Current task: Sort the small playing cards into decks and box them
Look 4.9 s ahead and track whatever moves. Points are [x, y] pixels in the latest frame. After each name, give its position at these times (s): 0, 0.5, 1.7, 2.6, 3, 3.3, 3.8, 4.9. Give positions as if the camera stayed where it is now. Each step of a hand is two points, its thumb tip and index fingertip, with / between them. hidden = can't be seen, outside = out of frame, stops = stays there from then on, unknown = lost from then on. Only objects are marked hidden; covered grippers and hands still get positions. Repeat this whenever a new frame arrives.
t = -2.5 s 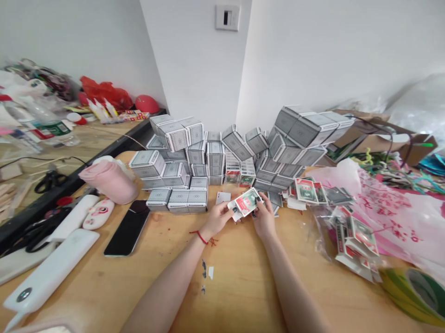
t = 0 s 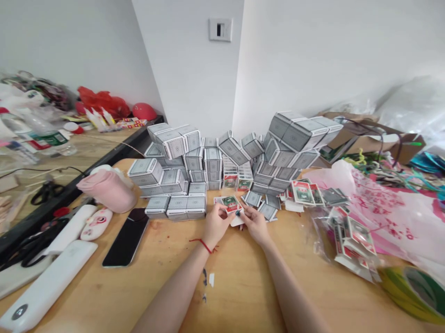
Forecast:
red and green card box: [230, 205] [231, 204] [238, 210] [240, 214] [239, 211] [238, 211] [240, 211] [237, 203]
left hand: [234, 214]/[228, 210] [232, 214]/[227, 209] [234, 214]/[237, 208] [235, 217]/[236, 212] [238, 221]/[237, 210] [230, 216]/[233, 208] [230, 215]/[234, 207] [227, 211]/[230, 201]

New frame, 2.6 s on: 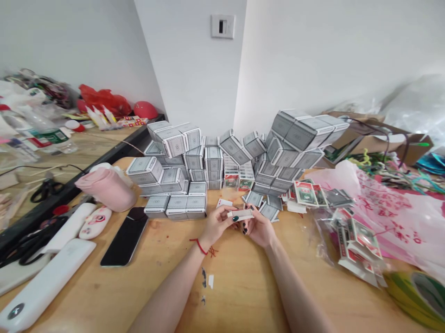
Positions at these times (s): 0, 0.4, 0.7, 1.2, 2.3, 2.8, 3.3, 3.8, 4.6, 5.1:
red and green card box: [241, 215] [240, 211] [238, 211] [240, 211] [238, 204] [238, 205] [238, 204] [239, 205] [244, 202] [244, 206]
left hand: [236, 218]/[236, 212] [238, 221]/[237, 210] [231, 217]/[233, 208] [231, 216]/[235, 207] [228, 211]/[230, 201] [228, 211]/[230, 201] [228, 211]/[230, 197] [233, 214]/[232, 199] [230, 209]/[227, 204] [231, 211]/[225, 199]
right hand: [251, 210]/[247, 210] [247, 212]/[243, 202] [241, 215]/[240, 202] [243, 215]/[242, 208] [242, 211]/[240, 202] [244, 210]/[242, 202] [245, 209]/[242, 200] [247, 209]/[243, 202] [248, 209]/[248, 206] [247, 210]/[247, 203]

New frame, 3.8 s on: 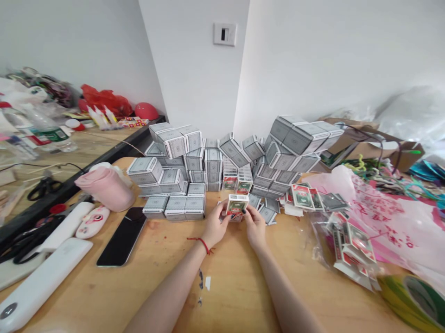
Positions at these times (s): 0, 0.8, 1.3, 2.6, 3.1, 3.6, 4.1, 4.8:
red and green card box: [237, 207] [242, 204] [242, 208] [256, 206] [262, 208] [255, 208] [248, 208] [251, 208]
grey-backed deck of cards: hidden [221, 208] [222, 210] [231, 211] [232, 211] [231, 216] [235, 223] [234, 223]
bunch of joker and insert cards: hidden hidden hidden hidden hidden hidden [241, 232] [241, 222]
left hand: [231, 216]/[230, 201] [228, 210]/[226, 206] [229, 213]/[223, 201] [228, 214]/[226, 202] [224, 216]/[227, 205] [227, 215]/[232, 208] [235, 224]/[243, 220] [231, 219]/[238, 221]
right hand: [245, 211]/[241, 204] [246, 211]/[246, 208] [245, 212]/[245, 205] [262, 205]/[261, 202] [272, 203]/[263, 201] [263, 203]/[255, 201] [257, 203]/[252, 203] [257, 204]/[253, 205]

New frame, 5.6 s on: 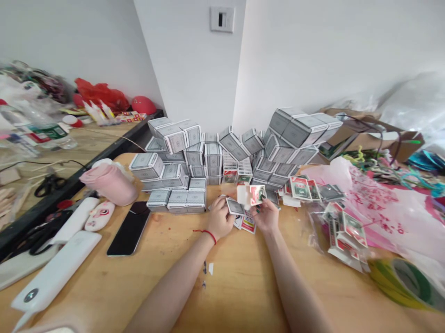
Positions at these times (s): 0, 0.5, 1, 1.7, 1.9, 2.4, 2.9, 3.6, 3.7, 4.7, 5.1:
red and green card box: [255, 195] [335, 181] [318, 181] stops
grey-backed deck of cards: [235, 207] [237, 212] [239, 211] [236, 221] stops
bunch of joker and insert cards: [246, 223] [246, 223] [246, 223] [237, 207] [238, 204] [235, 197] [238, 201] [236, 204] stops
left hand: [230, 214]/[237, 210] [225, 210]/[229, 203] [239, 219]/[239, 205] [227, 207]/[229, 205] [228, 210]/[233, 209] [232, 212]/[236, 199] [229, 206]/[231, 204] [227, 202]/[226, 210] stops
right hand: [261, 199]/[262, 198] [328, 194]/[327, 201] unknown

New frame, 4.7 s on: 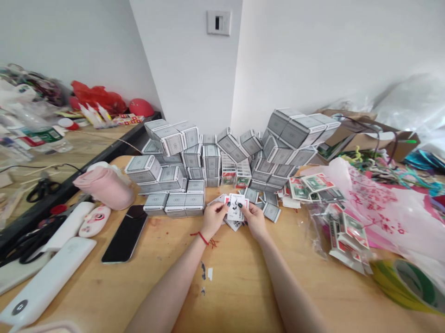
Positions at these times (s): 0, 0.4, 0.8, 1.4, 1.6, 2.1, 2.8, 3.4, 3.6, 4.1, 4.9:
left hand: [228, 207]/[227, 214] [229, 207]/[226, 216] [229, 207]/[227, 216] [228, 207]/[227, 215] [228, 207]/[226, 216] [228, 207]/[226, 216] [229, 207]/[225, 217] [229, 207]/[226, 218] [229, 207]/[226, 218] [231, 211]/[232, 219] [237, 217]/[228, 218]

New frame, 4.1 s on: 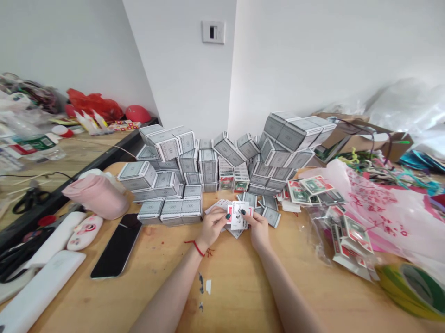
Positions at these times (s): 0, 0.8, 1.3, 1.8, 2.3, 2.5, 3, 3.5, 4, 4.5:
left hand: [230, 217]/[231, 226] [236, 224]/[227, 225] [230, 217]/[233, 217] [230, 212]/[229, 220] [225, 211]/[223, 220] [226, 212]/[227, 219] [228, 213]/[224, 221] [227, 213]/[224, 222] [225, 211]/[221, 225] [232, 217]/[226, 225]
right hand: [243, 214]/[241, 215] [240, 217]/[240, 221] [239, 217]/[238, 221] [238, 216]/[239, 224] [235, 218]/[236, 225] [237, 215]/[236, 219] [236, 215]/[237, 223] [235, 217]/[234, 222] [237, 215]/[236, 221] [241, 213]/[239, 218]

